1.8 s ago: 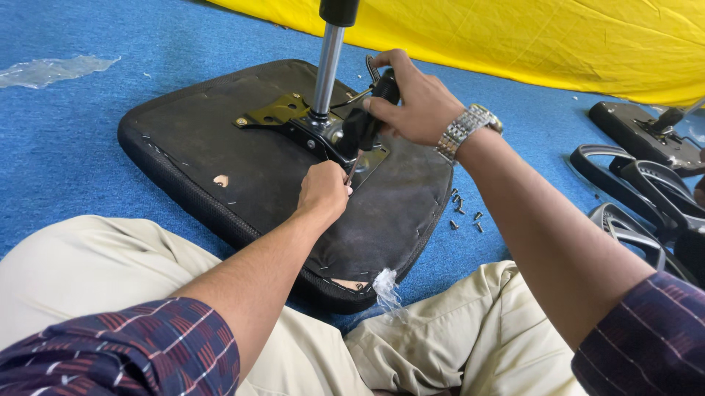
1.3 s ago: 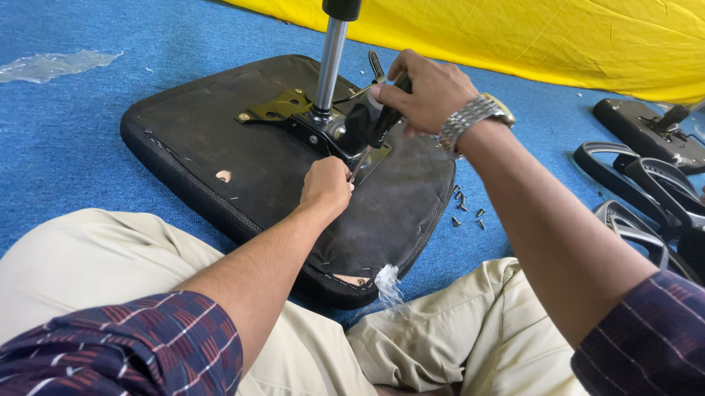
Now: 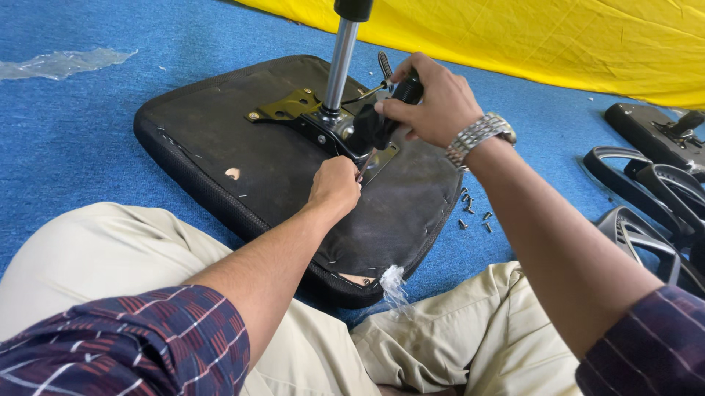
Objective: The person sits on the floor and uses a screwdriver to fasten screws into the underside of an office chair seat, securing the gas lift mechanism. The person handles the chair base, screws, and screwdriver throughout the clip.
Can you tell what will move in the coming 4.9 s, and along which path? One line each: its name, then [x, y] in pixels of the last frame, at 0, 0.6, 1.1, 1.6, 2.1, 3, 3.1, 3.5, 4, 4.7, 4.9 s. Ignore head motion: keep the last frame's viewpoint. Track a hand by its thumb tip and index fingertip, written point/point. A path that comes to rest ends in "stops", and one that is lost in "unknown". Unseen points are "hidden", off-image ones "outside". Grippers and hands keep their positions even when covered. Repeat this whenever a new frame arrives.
left hand: [358, 185]/[358, 184] [357, 185]/[357, 185] [356, 187]/[356, 182] [365, 182]/[359, 187] [364, 179]/[359, 183] [362, 179]/[360, 186] [362, 179]/[359, 185] [359, 180]/[360, 185] [361, 178]/[363, 178] [374, 161]/[367, 158] [387, 167]/[377, 162]
right hand: [391, 111]/[410, 87] [385, 99]/[390, 79] [383, 99]/[400, 95] [388, 105]/[398, 81] [392, 105]/[392, 78] [382, 105]/[387, 82] [386, 105]/[394, 89] [393, 102]/[406, 96] [387, 111]/[383, 84] [388, 117]/[387, 78] [390, 103]/[418, 101]

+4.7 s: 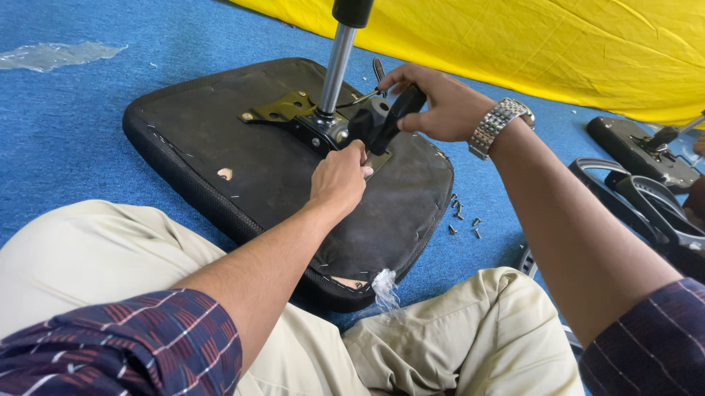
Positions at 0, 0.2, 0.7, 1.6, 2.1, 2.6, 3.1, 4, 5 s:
left hand: [369, 165]/[362, 162] [382, 171]/[372, 166] [396, 152]/[386, 145] [399, 143]/[382, 136] [390, 144]/[379, 141] [390, 145]/[378, 142] [393, 147]/[386, 138] stops
right hand: [385, 122]/[384, 84] [386, 109]/[413, 108] [393, 111]/[410, 108] [390, 97]/[392, 83] [391, 97]/[421, 82] [389, 97]/[417, 80] [393, 98]/[393, 75] [405, 97]/[429, 95] [392, 95]/[422, 83]

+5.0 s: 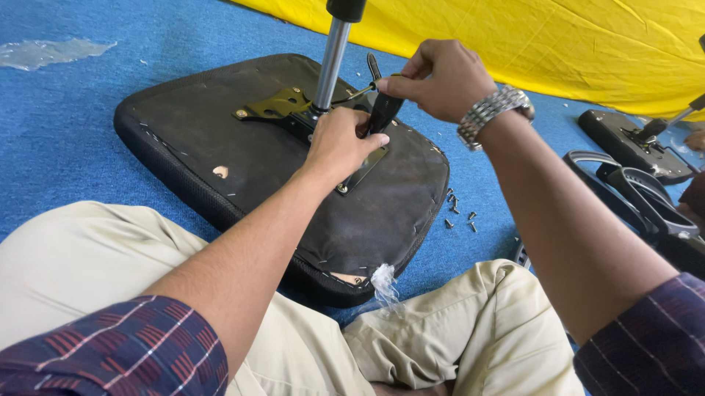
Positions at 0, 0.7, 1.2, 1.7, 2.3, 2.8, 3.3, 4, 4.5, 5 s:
black-handled screwdriver: [380, 117] [373, 118] [375, 116] [376, 119] [369, 118] [373, 120] [370, 119] [369, 120] [366, 128] [380, 121]
left hand: [386, 139]/[376, 131] [382, 136]/[371, 128] [378, 137]/[369, 133] [378, 140]/[369, 131] [377, 139]/[366, 132] [376, 134]/[367, 132] [379, 138]/[367, 135] [370, 141]/[358, 135] [366, 145]/[357, 142] [384, 142]/[369, 141]
right hand: [385, 88]/[415, 76] [374, 108]/[372, 61] [374, 93]/[380, 72] [383, 103]/[402, 94] [369, 101]/[367, 69] [371, 97]/[370, 72] [376, 104]/[368, 71] [371, 104]/[364, 67] [361, 111]/[377, 79] [383, 38]/[400, 77]

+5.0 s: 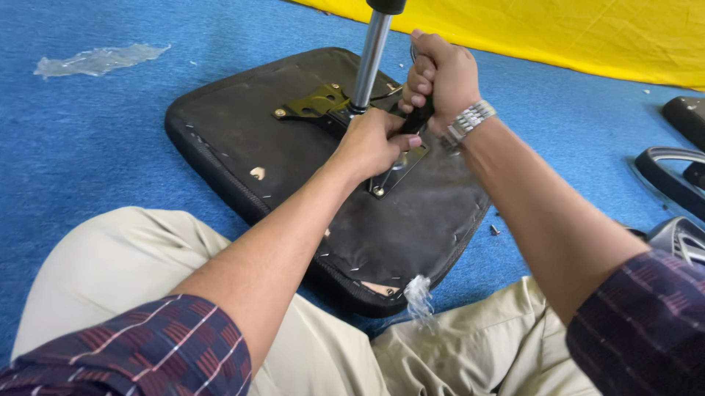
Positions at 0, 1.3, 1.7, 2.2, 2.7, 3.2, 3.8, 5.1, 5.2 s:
black chair seat with gas lift mechanism: [326, 172] [326, 172] [326, 172] [326, 172] [353, 170] [338, 159] [348, 165] [361, 170] [361, 173]
black-handled screwdriver: [414, 121] [393, 148] [418, 152] [506, 206] [450, 186] [447, 127] [456, 138] [457, 156] [460, 159]
left hand: [418, 143]/[402, 142] [399, 166]/[396, 152] [413, 175]/[406, 144] [390, 219]/[384, 190] [384, 223]/[377, 187] [350, 203]/[286, 162] [339, 203]/[296, 171] [347, 270]/[280, 182] [333, 240]/[273, 181]
right hand: [418, 33]/[436, 75] [417, 49]/[402, 82] [420, 103]/[416, 110] [526, 209]/[506, 215] [456, 204]/[467, 210] [445, 143]/[460, 148] [452, 157]/[468, 158] [451, 173]/[464, 180] [448, 174]/[465, 187]

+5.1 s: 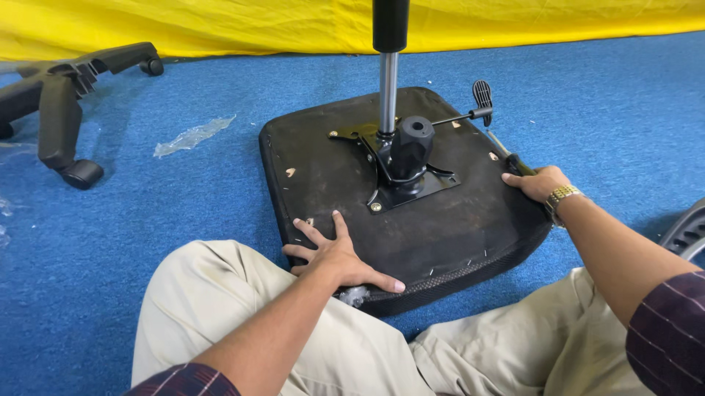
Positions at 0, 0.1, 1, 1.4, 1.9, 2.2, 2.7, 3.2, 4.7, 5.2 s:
black chair seat with gas lift mechanism: [402, 192] [403, 195] [408, 190] [401, 190] [385, 188] stops
black-handled screwdriver: [511, 161] [514, 162] [531, 191] [523, 207] [514, 194] [381, 190] [468, 158] [451, 159] [423, 220] [423, 220]
left hand: [399, 286]/[333, 212] [384, 260]/[328, 212] [370, 267]/[323, 194] [336, 287]/[329, 198] [391, 263]/[369, 207] [450, 229]/[440, 229] [430, 239]/[417, 223] [426, 237]/[417, 222] [385, 193]/[355, 171] [381, 199]/[360, 172]
right hand: [507, 179]/[525, 184] [503, 181]/[526, 190] [527, 207]/[555, 220] [516, 216]/[557, 229] [534, 193]/[528, 209] [453, 184]/[441, 188] [502, 146]/[501, 153] [495, 146]/[492, 150] [405, 210]/[445, 180] [525, 183]/[525, 176]

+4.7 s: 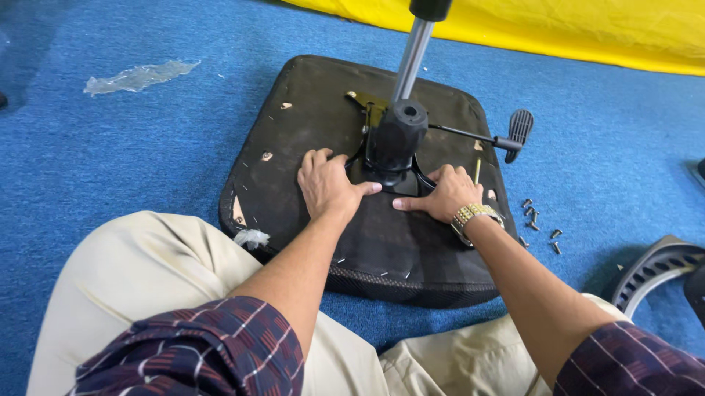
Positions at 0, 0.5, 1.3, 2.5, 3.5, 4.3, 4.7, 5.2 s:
small metal screw: hidden hidden hidden [423, 189] [426, 196] [428, 192] [429, 192] [394, 211]
left hand: [376, 188]/[344, 160] [371, 195]/[350, 163] [418, 219]/[424, 198] [422, 232]/[418, 205] [422, 230]/[417, 204] [406, 261]/[405, 216] [413, 265]/[404, 219] [395, 221]/[389, 215]
right hand: [394, 209]/[435, 180] [509, 191]/[509, 184] [511, 198]/[516, 203] [426, 192]/[425, 185] [430, 195]/[432, 187] [434, 193]/[437, 187] [434, 190]/[439, 186] [398, 214]/[398, 207]

